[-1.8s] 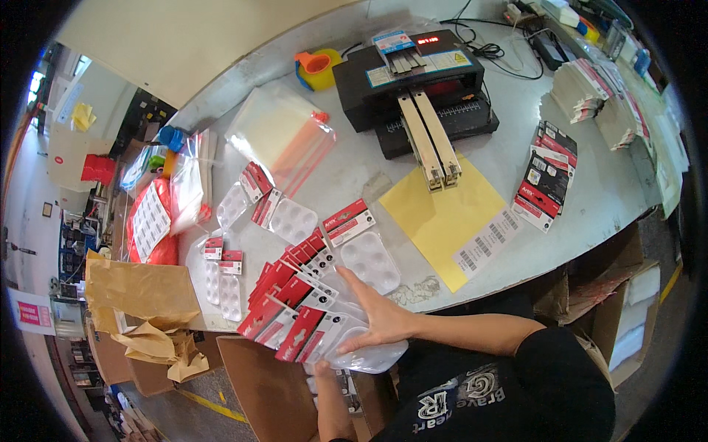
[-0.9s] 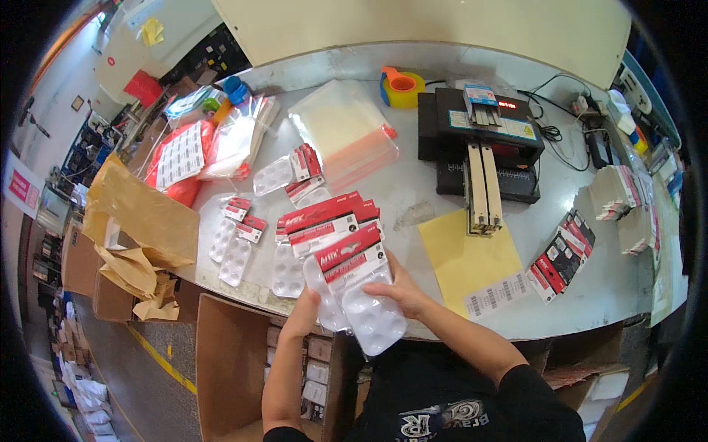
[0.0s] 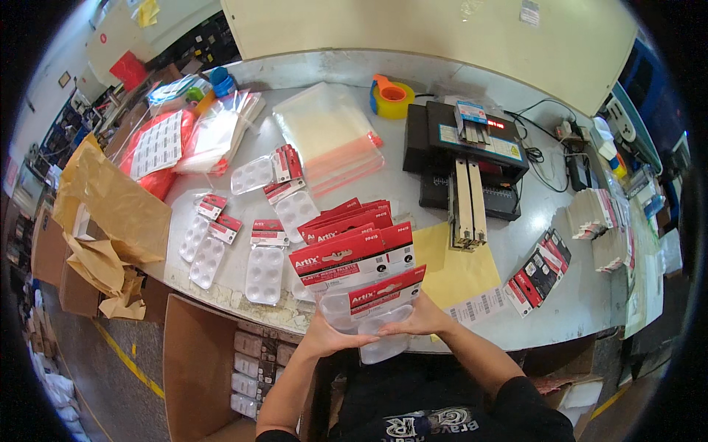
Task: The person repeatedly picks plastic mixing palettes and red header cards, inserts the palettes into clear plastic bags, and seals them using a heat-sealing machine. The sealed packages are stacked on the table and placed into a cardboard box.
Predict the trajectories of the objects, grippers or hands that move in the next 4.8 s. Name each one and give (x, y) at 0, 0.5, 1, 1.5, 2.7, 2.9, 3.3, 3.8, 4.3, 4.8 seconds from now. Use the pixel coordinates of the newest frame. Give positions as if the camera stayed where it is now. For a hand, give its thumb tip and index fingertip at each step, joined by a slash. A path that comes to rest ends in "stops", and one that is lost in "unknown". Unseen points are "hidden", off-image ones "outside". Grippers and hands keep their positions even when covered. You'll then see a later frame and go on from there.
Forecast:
stack of palettes with red header cards: (360, 276) (335, 292) (358, 264) (369, 279) (370, 282) (370, 288) (355, 278) (342, 330) (352, 365) (362, 359)
left hand: (374, 339)/(360, 290) (366, 316)/(348, 272) (388, 305)/(380, 259) unknown
right hand: (380, 338)/(379, 277) (395, 344)/(388, 245) (387, 341)/(388, 248) (397, 350)/(395, 268) (399, 344)/(387, 263) (392, 336)/(393, 259) (381, 335)/(400, 257) (406, 373)/(405, 313) (419, 375)/(426, 357) (421, 380)/(413, 380)

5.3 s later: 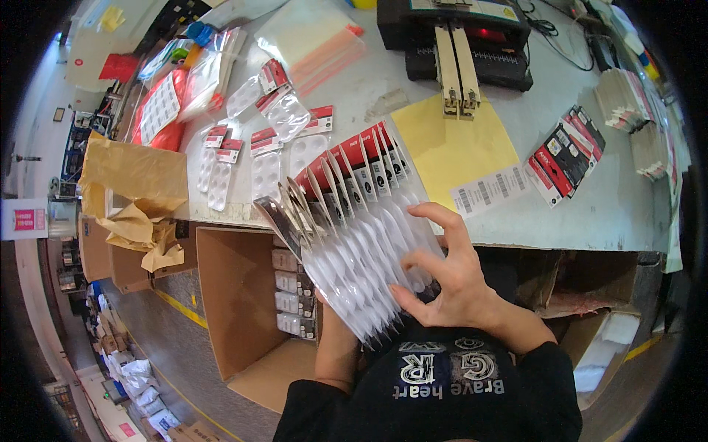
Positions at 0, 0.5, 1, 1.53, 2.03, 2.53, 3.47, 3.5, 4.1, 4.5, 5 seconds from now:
stack of palettes with red header cards: (352, 234) (350, 227) (354, 219) (290, 230) (299, 232) (287, 248) (402, 267) (407, 268) (408, 267) (401, 264) (391, 261)
clear plastic bag with red seal strip: hidden hidden hidden hidden (312, 54) (343, 104) (359, 158) (357, 159) (353, 167) stops
left hand: (329, 276)/(350, 214) (335, 281)/(357, 215) (347, 280)/(367, 212) (324, 255)/(335, 209) (329, 255)/(338, 217) (324, 280)/(328, 232) (393, 324)/(363, 247) (396, 326)/(365, 249) (399, 326)/(361, 250) (408, 317)/(372, 254) (411, 320)/(362, 259)
right hand: (402, 288)/(406, 265) (401, 292)/(388, 282) (389, 295)/(355, 279) (331, 169)/(336, 124) (345, 111)/(334, 88) (373, 137)/(373, 135) (382, 188)/(386, 184) (382, 191)/(387, 186) (393, 204)/(392, 199) (395, 220)/(401, 212) (371, 232)/(369, 222)

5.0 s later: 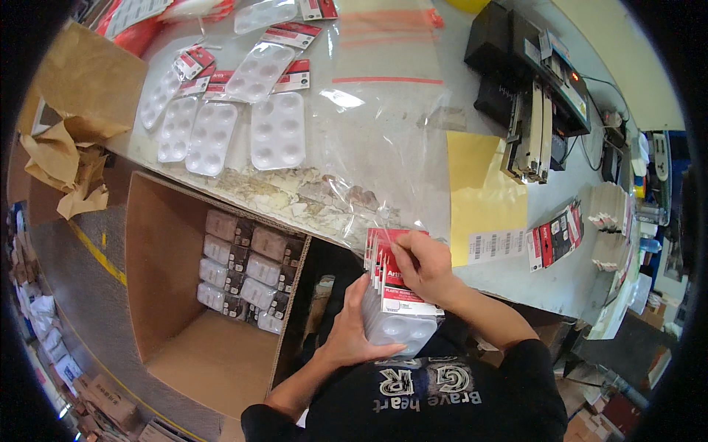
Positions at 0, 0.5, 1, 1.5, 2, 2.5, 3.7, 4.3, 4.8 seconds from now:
stack of palettes with red header cards: (400, 293) (398, 293) (392, 289) (390, 290) (378, 298) (382, 297) (560, 269) (562, 245) (547, 204)
clear plastic bag with red seal strip: (387, 171) (376, 188) (393, 178) (396, 186) (392, 200) (386, 204) (614, 250) (622, 229) (563, 175)
left hand: (399, 349)/(359, 277) (396, 345)/(372, 286) (387, 338)/(360, 287) (386, 336)/(350, 282) (376, 343)/(321, 280) (381, 312)/(333, 259) (507, 336)/(470, 220) (514, 329)/(471, 214) (499, 298)/(440, 197)
right hand: (389, 257)/(394, 248) (389, 288)/(382, 279) (432, 258)/(431, 237) (422, 300)/(426, 287) (405, 303)/(407, 294) (398, 296)/(392, 275) (547, 321)/(539, 227) (562, 285)/(566, 233) (506, 283)/(505, 223)

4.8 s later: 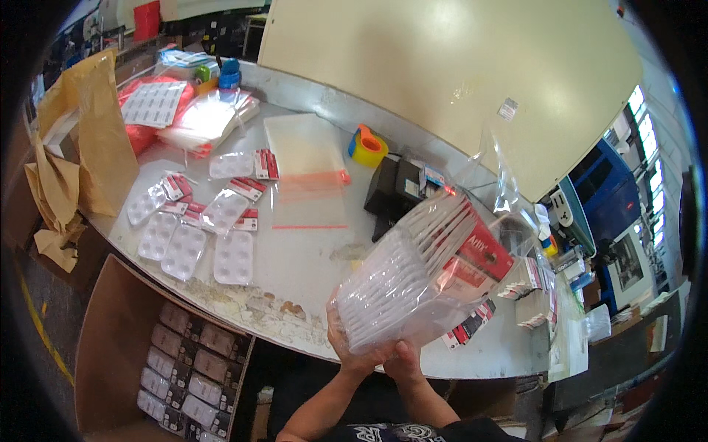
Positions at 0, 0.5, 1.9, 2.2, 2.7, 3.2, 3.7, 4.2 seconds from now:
stack of palettes with red header cards: (415, 276) (390, 271) (338, 284) (338, 284) (338, 284) (342, 278) (380, 397) (348, 395)
clear plastic bag with red seal strip: (431, 260) (382, 277) (337, 303) (337, 302) (337, 302) (341, 307) (379, 398) (346, 396)
left hand: (400, 345)/(344, 292) (369, 333)/(323, 297) (307, 365)/(303, 364) (305, 365)/(301, 365) (299, 358)/(312, 354) (303, 363)/(310, 361) (304, 409)/(302, 411) (307, 380)/(303, 383)
right hand: (410, 342)/(401, 308) (389, 331)/(378, 300) (317, 376)/(319, 369) (313, 376)/(318, 369) (484, 401)/(485, 395) (390, 353)/(388, 349) (425, 382)/(421, 379) (369, 376)/(368, 375)

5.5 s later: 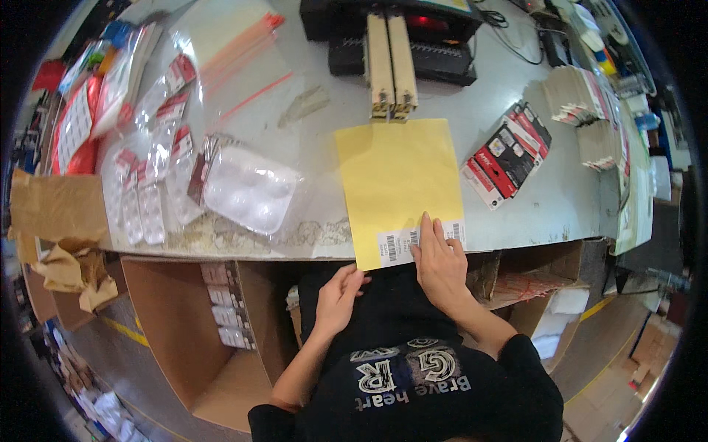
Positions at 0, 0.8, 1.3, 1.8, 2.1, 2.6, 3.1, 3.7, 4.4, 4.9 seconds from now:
stack of palettes with red header cards: (246, 186) (246, 186) (246, 186) (246, 186) (244, 178) (259, 181) (220, 343) (292, 343) hidden hidden
clear plastic bag with red seal strip: (248, 186) (248, 186) (248, 186) (248, 186) (244, 178) (259, 182) (220, 343) (292, 343) hidden hidden
yellow label backing sheet: (400, 191) (397, 189) (394, 170) (383, 156) stops
white barcode label: (389, 249) (385, 249) (422, 232) (194, 207) (188, 208) (216, 232) hidden hidden hidden hidden
left hand: (359, 271)/(363, 268) (371, 252)/(359, 262) (354, 217)/(348, 234) (257, 262)/(241, 243) (268, 229)/(248, 201) (245, 209)/(239, 210) (241, 346)/(224, 355) (299, 342)/(299, 335) (199, 294)/(199, 292) (194, 172)/(179, 151)
right hand: (417, 243)/(425, 215) (384, 240)/(379, 228) (435, 208)/(438, 205) (249, 159)/(253, 153) (259, 157)/(262, 152) (286, 179)/(281, 149) (230, 245)/(206, 234) (260, 236)/(238, 222) (239, 247)/(241, 250) (405, 255)/(407, 242)

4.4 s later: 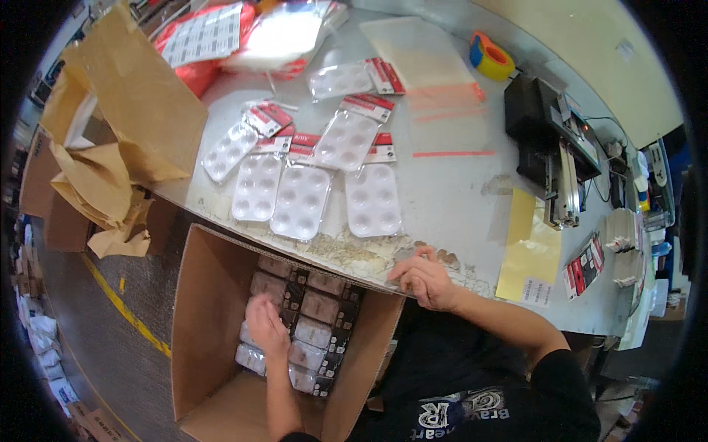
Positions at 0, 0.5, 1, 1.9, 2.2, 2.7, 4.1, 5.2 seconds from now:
stack of bagged white palettes without headers: hidden hidden outside outside outside outside (510, 291) (534, 311)
left hand: (276, 309)/(275, 306) (351, 180)/(345, 150) (480, 200)/(488, 170) (583, 141)/(592, 114) (560, 118)/(565, 101) (599, 187)/(605, 184) (503, 299)/(495, 272) (553, 319)/(532, 284)
right hand: (406, 282)/(406, 286) (526, 321)/(535, 311) outside (399, 440)/outside (401, 437)/outside (407, 440)/outside (531, 308)/(536, 275) (551, 314)/(533, 294)

